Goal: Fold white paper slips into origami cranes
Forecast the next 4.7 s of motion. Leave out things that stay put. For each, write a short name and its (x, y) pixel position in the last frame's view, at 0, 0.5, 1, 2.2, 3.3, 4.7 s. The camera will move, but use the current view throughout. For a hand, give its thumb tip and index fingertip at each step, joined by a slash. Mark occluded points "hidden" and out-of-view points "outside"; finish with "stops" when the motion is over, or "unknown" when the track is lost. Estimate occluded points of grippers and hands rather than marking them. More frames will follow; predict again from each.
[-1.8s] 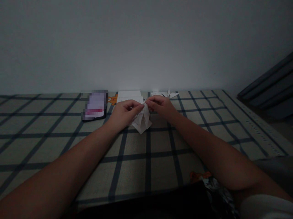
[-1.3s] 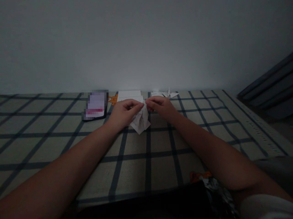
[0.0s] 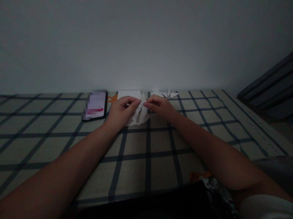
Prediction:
partly folded white paper slip: (141, 111) (145, 109) (144, 107) (143, 108) (145, 107) (146, 103)
left hand: (140, 102)/(139, 105) (143, 104)/(142, 102) (142, 102)/(141, 101) (141, 103)/(140, 105) (145, 107)/(140, 94) (148, 112)/(143, 95)
right hand: (143, 104)/(146, 107) (146, 101)/(147, 101) (145, 102)/(144, 103) (144, 104)/(146, 106) (145, 103)/(148, 103) (148, 99)/(153, 101)

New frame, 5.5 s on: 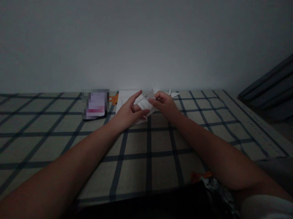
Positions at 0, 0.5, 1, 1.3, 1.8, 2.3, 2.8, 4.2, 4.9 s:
left hand: (149, 112)/(141, 92) (145, 106)/(140, 93) (144, 106)/(141, 92) (145, 107)/(139, 92) (145, 109)/(139, 93) (144, 109)/(138, 91) (146, 112)/(138, 93) (148, 114)/(149, 109) (145, 105)/(143, 105)
right hand: (147, 100)/(153, 102) (145, 103)/(146, 102) (144, 105)/(150, 106) (144, 105)/(150, 106) (145, 103)/(150, 105) (145, 104)/(149, 106) (146, 102)/(149, 104) (147, 100)/(151, 103) (145, 104)/(150, 106)

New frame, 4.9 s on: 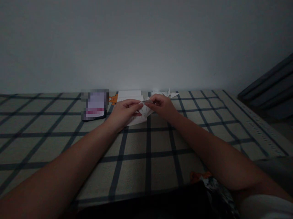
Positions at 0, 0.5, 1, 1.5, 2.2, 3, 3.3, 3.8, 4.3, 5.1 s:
partly folded white paper slip: (146, 108) (145, 109) (145, 109) (145, 109) (143, 106) (142, 106) (142, 108) (142, 105) (143, 104) (143, 101)
left hand: (145, 105)/(143, 105) (143, 104)/(142, 107) (143, 105)/(142, 106) (145, 107)/(143, 106) (141, 103)/(139, 98) (142, 104)/(140, 96) (144, 105)/(142, 108) (142, 100)/(143, 104) (146, 107)/(143, 108) (146, 108)/(142, 95)
right hand: (145, 104)/(149, 106) (144, 105)/(149, 106) (144, 104)/(149, 106) (145, 104)/(149, 106) (146, 102)/(147, 101) (145, 104)/(145, 102) (144, 104)/(146, 104) (143, 106)/(147, 108) (144, 105)/(146, 107) (145, 103)/(148, 106)

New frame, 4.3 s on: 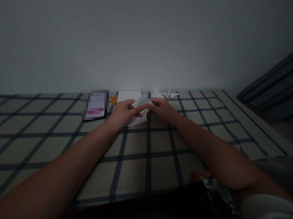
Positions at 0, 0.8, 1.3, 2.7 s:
left hand: (146, 107)/(143, 108) (146, 108)/(142, 95) (142, 104)/(141, 100) (140, 104)/(140, 100)

